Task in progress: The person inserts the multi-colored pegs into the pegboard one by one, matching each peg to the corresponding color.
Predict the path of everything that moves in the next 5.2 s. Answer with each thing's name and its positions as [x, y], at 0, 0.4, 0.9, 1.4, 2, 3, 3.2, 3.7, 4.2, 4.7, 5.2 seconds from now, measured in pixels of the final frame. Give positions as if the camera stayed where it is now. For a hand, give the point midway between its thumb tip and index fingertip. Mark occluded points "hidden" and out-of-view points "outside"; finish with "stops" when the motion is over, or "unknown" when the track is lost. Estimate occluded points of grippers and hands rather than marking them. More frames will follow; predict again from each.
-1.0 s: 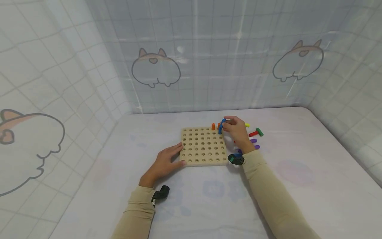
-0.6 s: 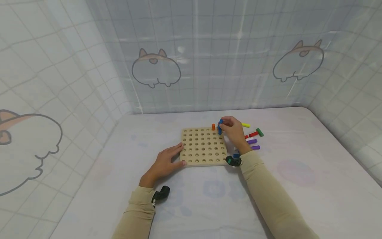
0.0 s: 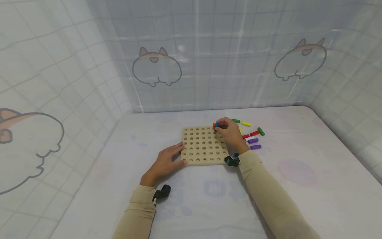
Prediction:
blue peg: [236, 155] [236, 155] [236, 155] [236, 155] [236, 155] [236, 155] [236, 155] [236, 155] [236, 155] [240, 152] [238, 146]
right hand: [211, 126] [210, 128] [210, 129] [211, 128] [212, 128] [239, 133] [240, 137] [239, 147] [236, 153] [234, 155] [233, 149]

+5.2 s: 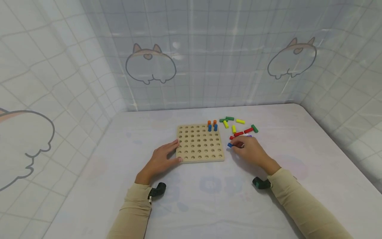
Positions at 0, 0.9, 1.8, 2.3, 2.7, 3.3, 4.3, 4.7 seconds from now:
blue peg: [231, 145] [230, 132] [219, 120] [215, 118] [212, 118] [207, 122] [204, 127] [204, 128]
right hand: [227, 148] [225, 130] [215, 119] [210, 114] [208, 115] [203, 120] [199, 125] [199, 126]

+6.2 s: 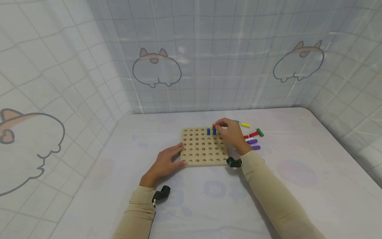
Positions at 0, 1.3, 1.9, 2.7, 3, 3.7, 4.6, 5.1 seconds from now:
purple peg: [255, 147] [255, 147] [255, 147] [255, 147] [254, 148] [252, 143] [253, 138] [246, 134]
right hand: [211, 126] [231, 136] [248, 139] [250, 147] [249, 149] [249, 140] [248, 135] [241, 131]

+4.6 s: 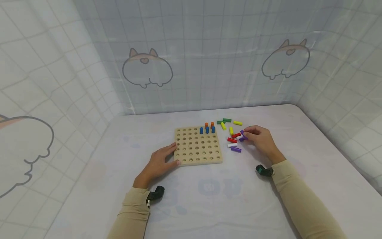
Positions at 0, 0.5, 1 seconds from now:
purple peg: [244, 133] [237, 130] [234, 130]
right hand: [240, 133] [232, 128] [230, 127]

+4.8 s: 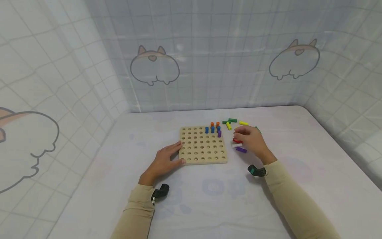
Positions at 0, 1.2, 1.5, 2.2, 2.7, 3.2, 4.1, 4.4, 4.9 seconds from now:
purple peg: [241, 150] [241, 150] [240, 150] [239, 147] [238, 140] [235, 133] [229, 130] [228, 129] [225, 127]
right hand: [230, 133] [237, 148] [237, 150] [235, 148] [234, 140] [232, 132] [226, 127] [224, 125] [221, 124]

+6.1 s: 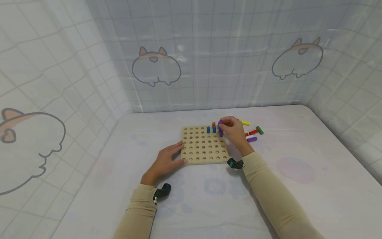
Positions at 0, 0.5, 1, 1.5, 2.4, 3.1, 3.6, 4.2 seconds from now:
purple peg: [220, 125] [216, 127] [216, 130] [215, 132] stops
right hand: [215, 122] [211, 126] [211, 129] [210, 131] [210, 132] [230, 128] [246, 131] [249, 136]

